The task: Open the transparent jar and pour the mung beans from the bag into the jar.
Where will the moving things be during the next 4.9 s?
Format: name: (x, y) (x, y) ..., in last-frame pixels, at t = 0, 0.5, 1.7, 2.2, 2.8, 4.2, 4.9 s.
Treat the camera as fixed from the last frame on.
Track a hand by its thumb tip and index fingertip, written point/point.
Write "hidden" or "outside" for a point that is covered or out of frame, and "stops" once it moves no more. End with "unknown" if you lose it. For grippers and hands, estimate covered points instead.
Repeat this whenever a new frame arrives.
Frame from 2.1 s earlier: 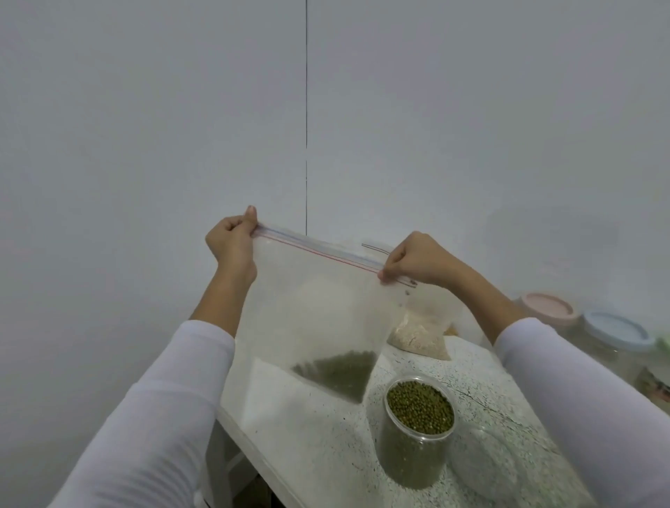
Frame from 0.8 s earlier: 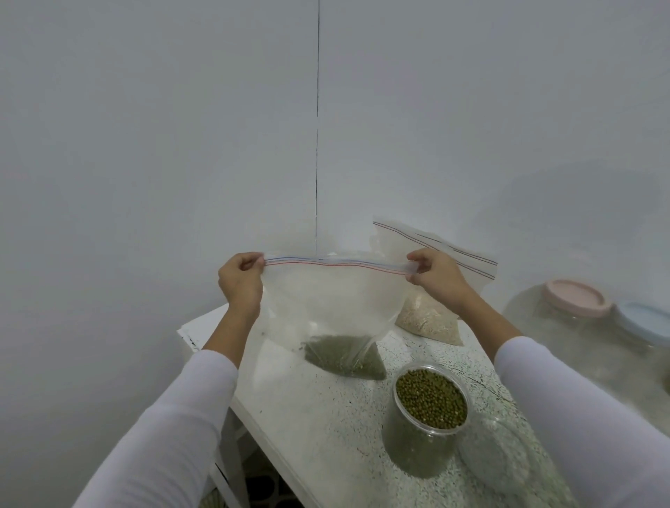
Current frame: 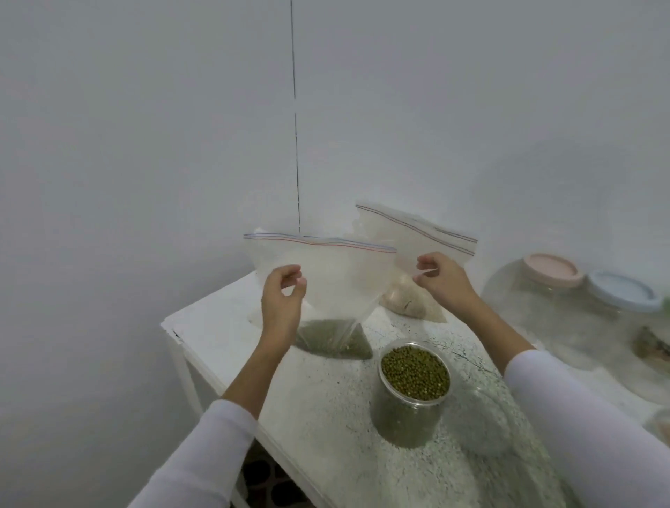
clear tub filled with mung beans: (410, 396) (411, 398) (413, 403) (414, 406) (410, 416) (618, 470) (619, 467)
clear round lid: (477, 421) (488, 427) (422, 377) (421, 377) (411, 379) (630, 441) (632, 441)
transparent jar with label: (649, 351) (649, 351) (649, 351) (649, 351) (649, 351) (649, 351) (669, 359)
left hand: (301, 279)/(300, 268) (399, 330)/(419, 343) (404, 350)/(415, 347) (423, 397)/(410, 347) (419, 432)/(406, 351) outside/(576, 397) (544, 355)/(551, 360)
right hand: (414, 275)/(416, 260) (467, 461)/(448, 379) (441, 414)/(419, 348) (431, 415)/(425, 348) (391, 396)/(381, 341) (586, 406)/(568, 378) outside

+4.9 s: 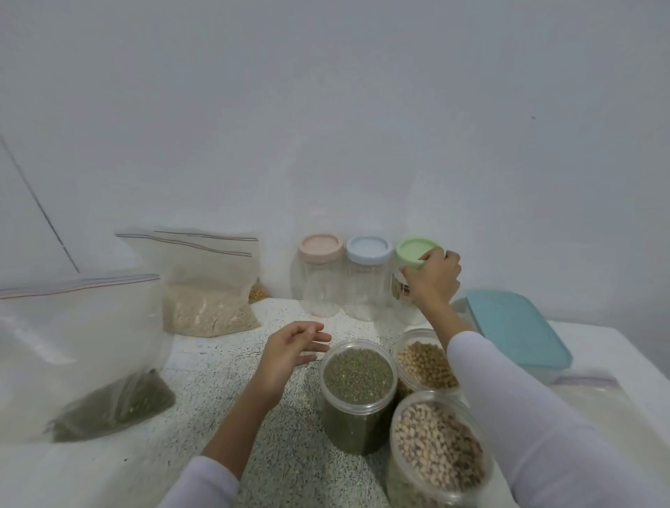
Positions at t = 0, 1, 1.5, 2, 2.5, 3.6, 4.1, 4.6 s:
transparent jar with label: (410, 288) (281, 281) (203, 365) (192, 409) (199, 417) (199, 417) (201, 414) (192, 404)
green jar lid: (418, 250) (270, 229) (173, 322) (152, 363) (147, 381) (152, 381) (160, 377) (163, 301)
left hand: (313, 328)/(322, 329) (302, 261)/(254, 220) (207, 343)/(175, 309) (202, 402)/(167, 363) (205, 411)/(165, 361) (206, 411)/(163, 361) (206, 411)/(164, 359) (196, 420)/(160, 361)
right hand: (407, 266)/(424, 259) (244, 262)/(278, 241) (119, 343)/(180, 281) (118, 371)/(162, 331) (132, 414)/(113, 389) (114, 430)/(107, 355) (116, 432)/(128, 344) (175, 332)/(130, 285)

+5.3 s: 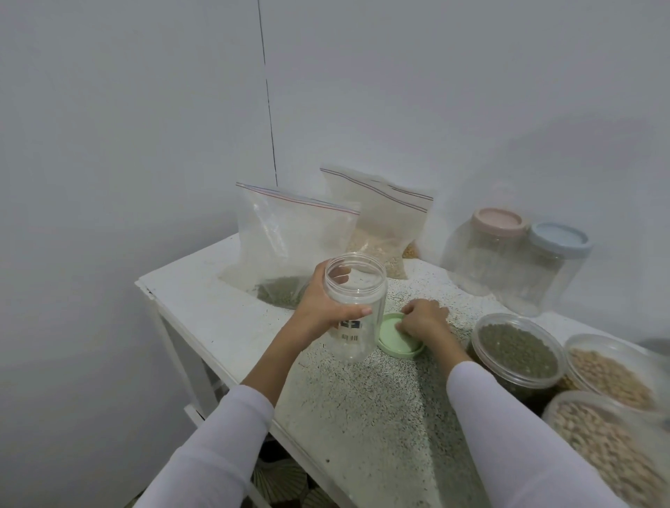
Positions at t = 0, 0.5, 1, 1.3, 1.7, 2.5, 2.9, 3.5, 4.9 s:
zip bag of mung beans: (290, 244) (290, 244) (290, 244) (290, 244) (290, 244) (287, 223) (286, 206) (283, 201) (286, 187)
transparent jar with label: (353, 309) (347, 306) (335, 305) (341, 300) stops
left hand: (373, 315)/(344, 265) (367, 309)/(336, 260) (349, 305)/(309, 254) (262, 245)/(266, 248) (246, 210)/(251, 216) (282, 175)/(288, 180) (277, 176)/(284, 178) (234, 179)/(210, 177) (209, 208)/(209, 208)
right hand: (399, 323)/(400, 314) (379, 273)/(373, 275) (370, 273)/(362, 270) (378, 228)/(366, 221) (329, 187)/(322, 186) (297, 168)/(297, 174) (295, 177)/(286, 182) (297, 181)/(290, 176) (284, 130)/(288, 139)

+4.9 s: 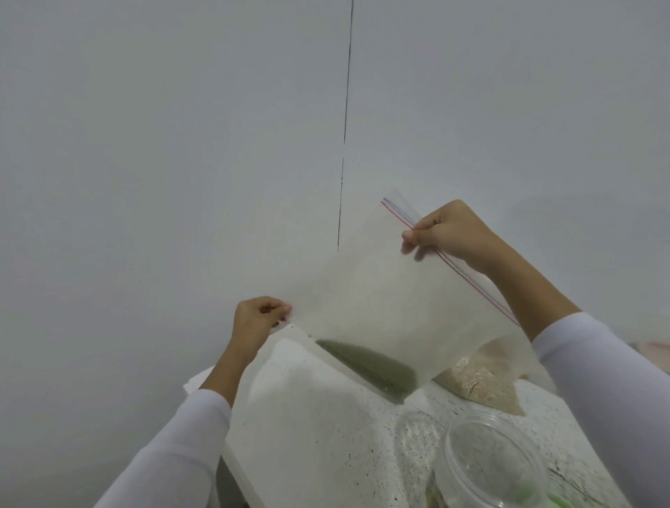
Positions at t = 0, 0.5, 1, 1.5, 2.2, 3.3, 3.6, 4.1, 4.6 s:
zip bag of mung beans: (398, 304) (401, 305) (401, 282) (400, 274) (444, 287) (513, 372) (525, 369) (520, 365) (524, 358)
left hand: (287, 307)/(288, 308) (298, 301)/(318, 305) (295, 264)/(307, 271) (272, 221)/(284, 231) (249, 172)/(264, 188) (270, 149)/(290, 183) (272, 143)/(292, 178) (291, 140)/(311, 174) (292, 129)/(313, 165)
right hand: (404, 236)/(407, 248) (406, 215)/(417, 235) (439, 223)/(443, 228) (487, 209)/(476, 210) (570, 204)/(566, 210) (630, 259)/(630, 264) (639, 259)/(645, 268) (633, 262)/(622, 262) (629, 256)/(637, 260)

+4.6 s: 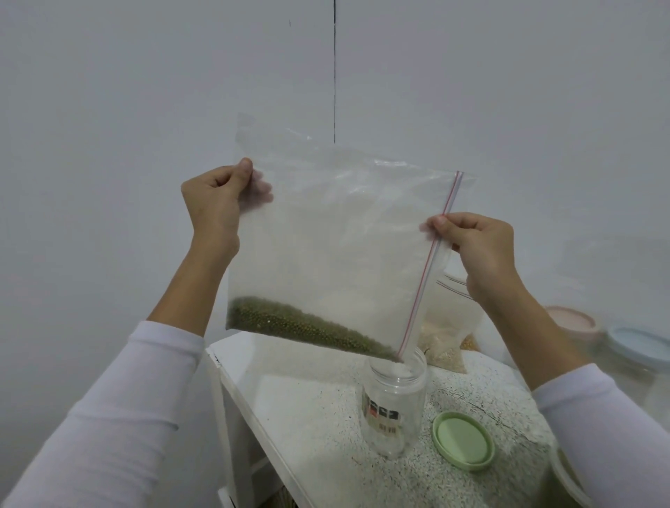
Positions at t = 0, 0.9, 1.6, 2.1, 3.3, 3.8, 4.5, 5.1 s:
zip bag of mung beans: (339, 251) (337, 254) (336, 255) (334, 247) (327, 246) (328, 249) (330, 247) (324, 246)
left hand: (250, 162)/(259, 177) (252, 168)/(261, 183) (255, 167)/(262, 181) (248, 155)/(258, 172) (235, 159)/(247, 174) (239, 158)/(251, 175) (241, 157)/(253, 174) (233, 158)/(246, 175)
right hand: (434, 219)/(430, 219) (430, 223)/(426, 224) (430, 224)/(426, 225) (430, 218)/(427, 219) (423, 217)/(420, 218) stops

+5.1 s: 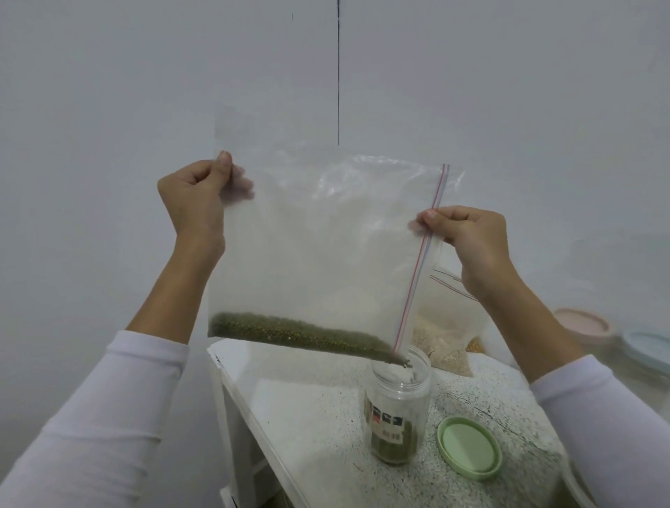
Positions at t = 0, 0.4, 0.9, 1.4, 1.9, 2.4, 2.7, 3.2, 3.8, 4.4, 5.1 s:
left hand: (229, 154)/(243, 172) (237, 156)/(250, 174) (233, 155)/(246, 173) (239, 151)/(250, 168) (239, 151)/(252, 168) (240, 152)/(253, 171) (237, 151)/(249, 170) (230, 145)/(241, 165) (224, 143)/(235, 163) (222, 144)/(234, 164) (228, 140)/(239, 160)

